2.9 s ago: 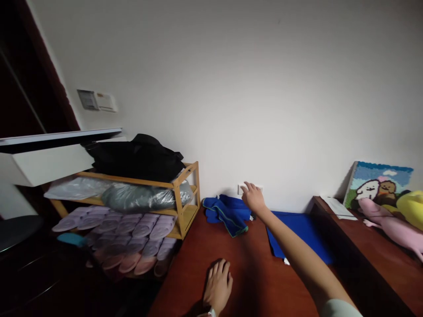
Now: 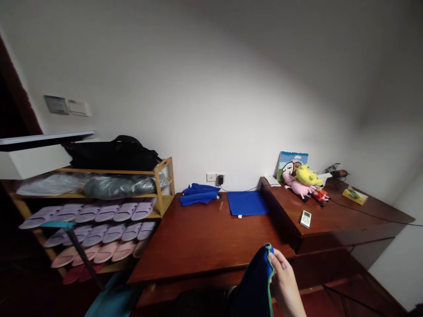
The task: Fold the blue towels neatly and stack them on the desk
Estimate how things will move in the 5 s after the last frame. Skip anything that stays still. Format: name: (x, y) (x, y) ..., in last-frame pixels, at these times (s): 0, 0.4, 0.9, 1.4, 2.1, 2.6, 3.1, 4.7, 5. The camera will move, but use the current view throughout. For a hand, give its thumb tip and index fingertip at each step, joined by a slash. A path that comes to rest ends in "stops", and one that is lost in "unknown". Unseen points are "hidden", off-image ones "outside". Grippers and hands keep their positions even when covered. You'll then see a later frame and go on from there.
blue towel with green trim: (255, 287) (253, 288) (249, 283) (237, 284) (223, 256) (223, 296) (217, 217) (214, 248) (213, 250)
right hand: (269, 253)/(265, 254) (266, 256)/(262, 256) (258, 251)/(253, 252) (246, 255)/(239, 255) (325, 240)/(326, 237) (334, 253)/(332, 250) (284, 187)/(284, 188) (274, 263)/(272, 268) (272, 267)/(272, 274)

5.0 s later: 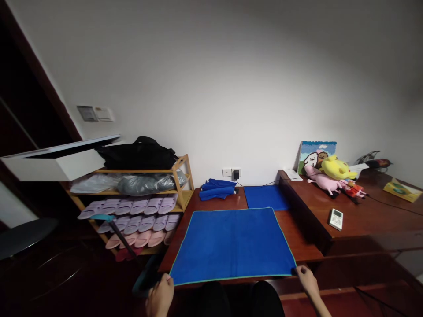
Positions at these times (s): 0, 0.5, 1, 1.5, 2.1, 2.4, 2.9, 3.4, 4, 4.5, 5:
left hand: (169, 280)/(172, 284) (202, 249)/(202, 241) (212, 237)/(212, 230) (226, 223)/(227, 215) (209, 216)/(208, 209) (204, 217)/(202, 211) (204, 220)/(201, 213) (203, 218)/(201, 212) (218, 229)/(216, 220) (207, 230)/(204, 221) (206, 230)/(203, 221)
right hand: (296, 268)/(296, 274) (264, 246)/(261, 238) (255, 231)/(253, 225) (243, 218)/(243, 211) (261, 213)/(261, 207) (261, 212)/(263, 206) (245, 218)/(246, 211) (261, 215)/(262, 208) (262, 215)/(262, 208) (237, 232)/(240, 222) (258, 229)/(263, 221)

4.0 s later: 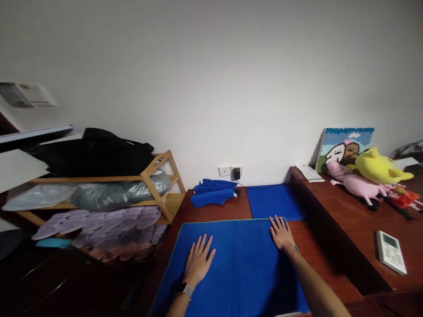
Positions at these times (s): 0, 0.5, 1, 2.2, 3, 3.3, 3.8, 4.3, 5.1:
left hand: (213, 250)/(211, 236) (200, 253)/(196, 238) (198, 252)/(195, 238) (217, 297)/(217, 271) outside/(224, 286) outside/(215, 285) outside/(176, 289) outside/(168, 287) (192, 262)/(189, 244)
right hand: (271, 228)/(271, 217) (239, 258)/(242, 241) (267, 251)/(272, 237) (248, 285)/(251, 263) outside/(244, 282) outside/(251, 277) (299, 304)/(292, 272) (308, 306)/(299, 272) (249, 259)/(252, 240)

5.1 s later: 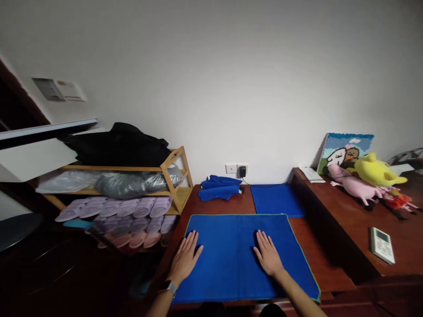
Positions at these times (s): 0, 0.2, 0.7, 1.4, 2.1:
left hand: (201, 247)/(197, 232) (206, 228)/(203, 218) (204, 222)/(202, 213) stops
right hand: (253, 247)/(256, 231) (238, 230)/(241, 218) (257, 226)/(259, 216) (281, 220)/(282, 212) (274, 222)/(275, 214)

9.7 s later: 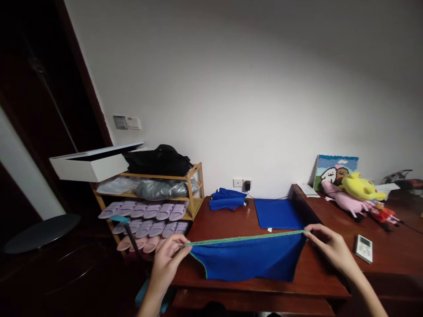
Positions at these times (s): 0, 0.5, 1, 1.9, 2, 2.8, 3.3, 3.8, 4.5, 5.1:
blue towel with green trim: (249, 257) (239, 248) (226, 254) (232, 256) stops
left hand: (191, 244)/(184, 242) (198, 256)/(195, 256) (194, 275)/(195, 272) (223, 253)/(226, 244) (225, 256)/(228, 244) (232, 249)/(234, 236) (236, 229)/(235, 222) (223, 226)/(220, 218) (237, 225)/(236, 216) (228, 228)/(225, 220)
right hand: (306, 233)/(305, 231) (246, 192)/(244, 189) (241, 265)/(241, 252) (247, 233)/(249, 227) (247, 230)/(249, 224) (247, 225)/(250, 218) stops

